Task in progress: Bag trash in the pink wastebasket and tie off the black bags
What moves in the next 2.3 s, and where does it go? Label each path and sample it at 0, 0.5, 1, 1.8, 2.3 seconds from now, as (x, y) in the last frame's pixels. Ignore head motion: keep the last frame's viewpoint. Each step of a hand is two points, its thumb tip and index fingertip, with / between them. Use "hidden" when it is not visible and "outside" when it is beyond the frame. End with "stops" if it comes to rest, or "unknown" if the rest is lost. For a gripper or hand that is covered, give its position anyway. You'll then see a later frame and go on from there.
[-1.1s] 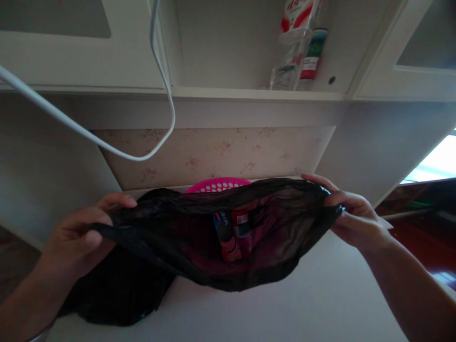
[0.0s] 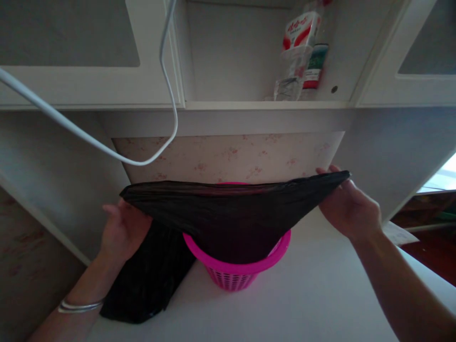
filled black trash bag: (234, 220) (236, 228) (224, 226) (229, 225) (232, 236)
left hand: (120, 201)/(142, 192) (197, 201)/(190, 197) (211, 189)/(211, 188) (229, 201)/(227, 194) (224, 208)/(218, 203)
right hand: (340, 182)/(330, 172) (265, 210)/(263, 202) unknown

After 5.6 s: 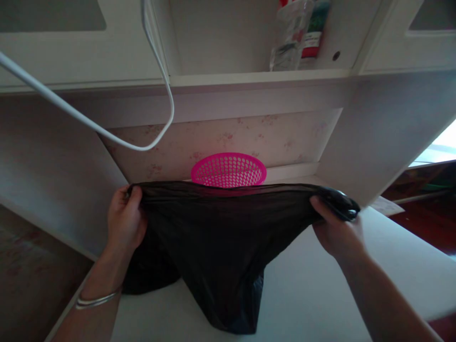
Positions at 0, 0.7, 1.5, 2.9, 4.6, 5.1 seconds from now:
filled black trash bag: (228, 249) (232, 250) (228, 253) (231, 266) (233, 242) (234, 243)
left hand: (142, 185)/(137, 188) (120, 202)/(135, 187) (85, 200)/(116, 194) unknown
right hand: (311, 195)/(319, 191) (344, 192)/(336, 175) (367, 186)/(336, 174) (251, 223)/(238, 214) (241, 201)/(246, 220) (256, 191)/(254, 200)

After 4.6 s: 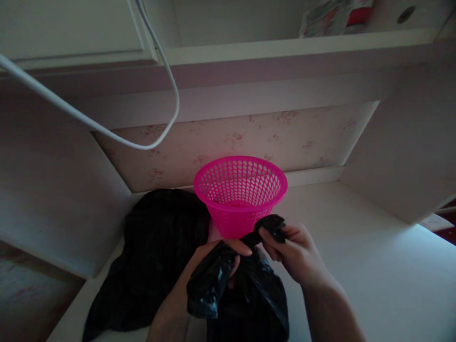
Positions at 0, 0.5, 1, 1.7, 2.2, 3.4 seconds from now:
filled black trash bag: (248, 296) (250, 300) (243, 298) (238, 294) (242, 300) (248, 305)
right hand: (259, 230)/(265, 256) (281, 215)/(277, 227) (285, 232)/(282, 248) (248, 259)/(251, 280) (262, 258)/(243, 249) (265, 254)/(234, 228)

